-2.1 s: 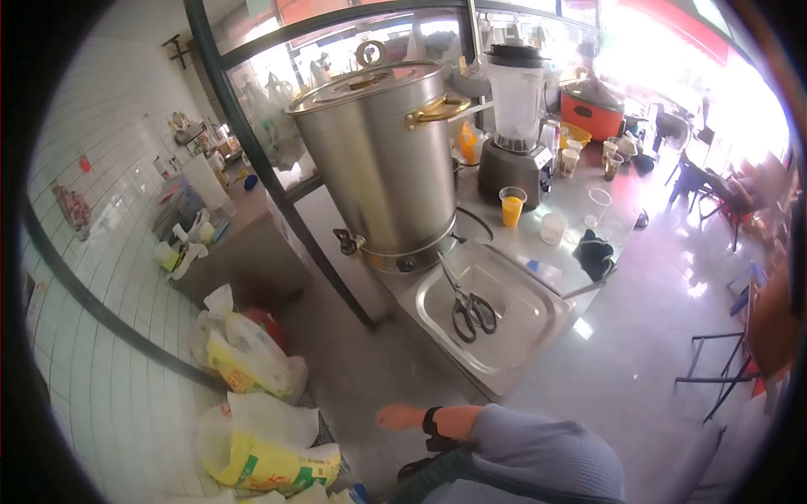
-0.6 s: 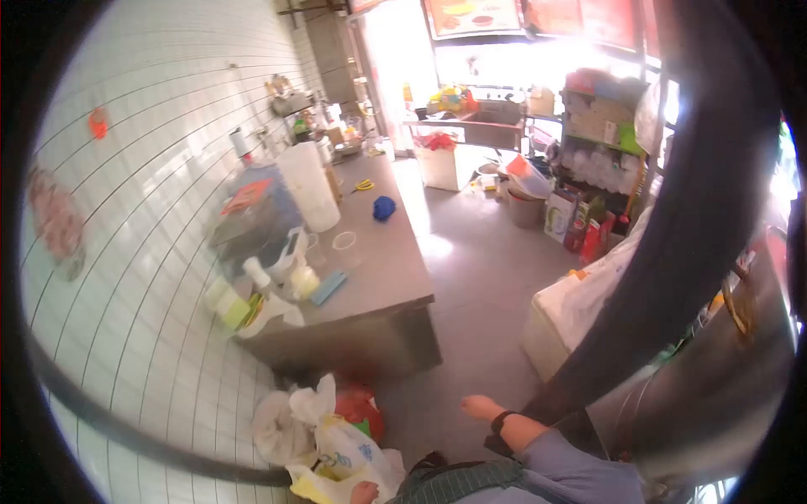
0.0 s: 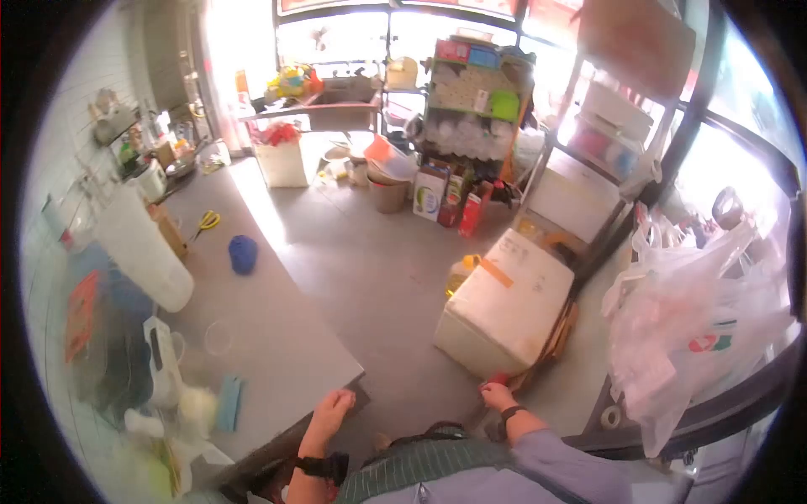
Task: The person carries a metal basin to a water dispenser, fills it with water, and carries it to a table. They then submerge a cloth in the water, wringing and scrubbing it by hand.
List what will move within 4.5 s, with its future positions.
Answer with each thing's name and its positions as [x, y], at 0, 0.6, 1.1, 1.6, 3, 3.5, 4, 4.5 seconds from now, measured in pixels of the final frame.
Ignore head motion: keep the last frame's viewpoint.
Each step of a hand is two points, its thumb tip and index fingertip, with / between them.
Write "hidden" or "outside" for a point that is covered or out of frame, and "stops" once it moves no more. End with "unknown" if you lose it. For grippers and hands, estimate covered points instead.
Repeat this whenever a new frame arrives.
left hand: [350, 399]/[354, 398] [382, 263]/[386, 266] [350, 146]/[354, 145] [311, 101]/[312, 100] [277, 135]/[276, 137] [292, 118]/[291, 121] [314, 95]/[314, 97] [319, 95]/[319, 97]
right hand: [482, 393]/[480, 393] [492, 349]/[491, 353] [457, 261]/[455, 265] [431, 229]/[431, 234] [346, 104]/[347, 106] [369, 114]/[371, 117] [363, 113]/[366, 118] [358, 98]/[360, 102]

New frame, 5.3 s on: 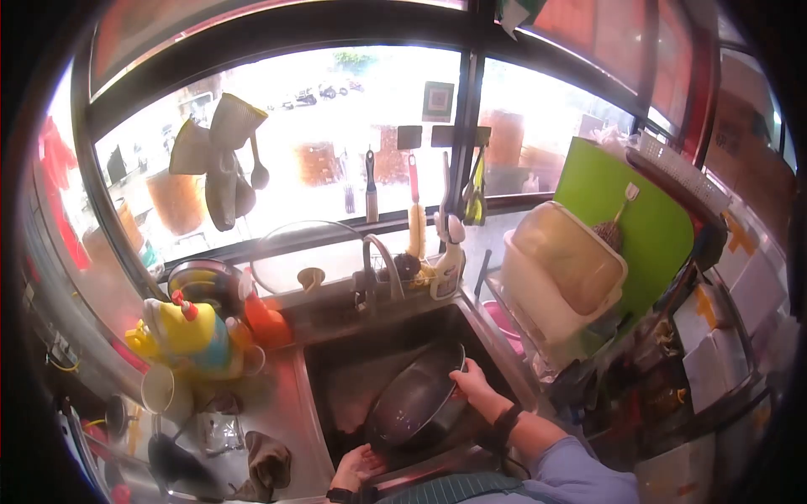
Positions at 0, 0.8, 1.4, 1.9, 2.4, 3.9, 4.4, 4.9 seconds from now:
round metal basin: [416, 401] [405, 386] [428, 379] [491, 401] hidden hidden hidden hidden
left hand: [368, 444]/[378, 450] [396, 460]/[406, 459] [391, 448]/[397, 449] [428, 466]/[440, 467] unknown
right hand: [450, 374]/[458, 359] [401, 377]/[411, 350] [426, 382]/[443, 352] [551, 436]/[564, 403] unknown

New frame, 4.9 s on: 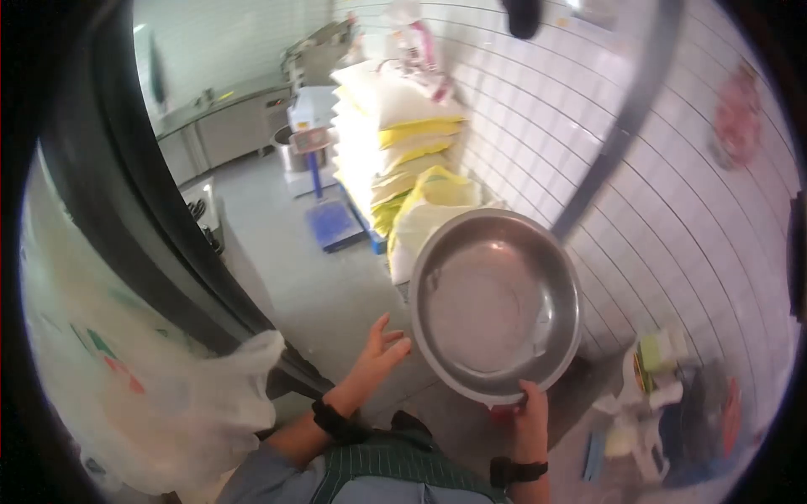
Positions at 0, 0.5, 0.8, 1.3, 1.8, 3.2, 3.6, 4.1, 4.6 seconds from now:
round metal basin: [496, 306] [416, 248] [363, 255] [298, 250] [282, 240] [288, 263] [292, 273] stops
black dispenser tap lever: hidden [215, 241] [215, 241] [208, 241] [221, 218] [222, 211] stops
left hand: [405, 341]/[393, 323] [325, 260]/[312, 263] [261, 214]/[238, 213] [211, 231]/[201, 241] [226, 224]/[217, 224] [326, 294]/[314, 308] [332, 302]/[322, 321] stops
right hand: [522, 381]/[522, 374] [471, 283]/[470, 280] [420, 263]/[421, 264] [350, 226]/[353, 230] [317, 206]/[322, 209] [246, 201]/[236, 203] [205, 274]/[207, 276] [205, 268]/[200, 267] [209, 276]/[197, 273]

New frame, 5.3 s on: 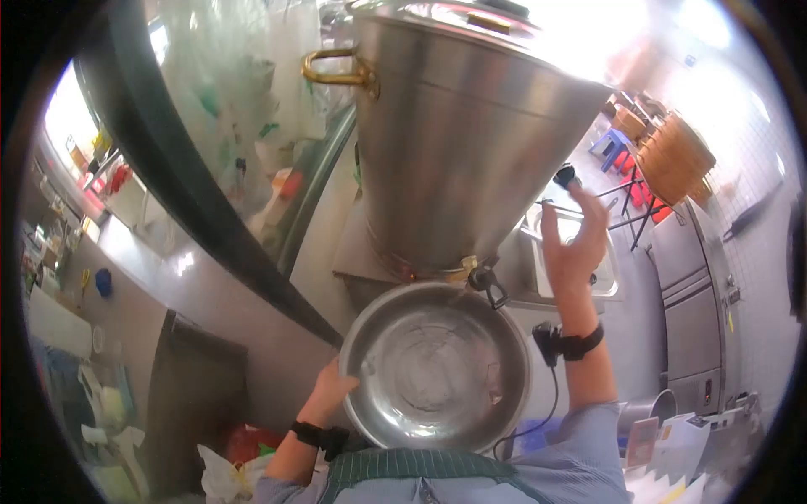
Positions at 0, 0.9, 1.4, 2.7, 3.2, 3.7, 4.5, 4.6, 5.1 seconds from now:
round metal basin: [435, 369] [427, 358] [428, 360] [447, 356] [440, 355] stops
left hand: [355, 381]/[355, 358] [347, 366]/[349, 346] [350, 368]/[351, 347] [359, 354]/[359, 335] stops
right hand: [546, 207]/[568, 187] [426, 36]/[410, 11] [432, 117]/[424, 74] [545, 361]/[548, 353] [535, 362]/[536, 353] stops

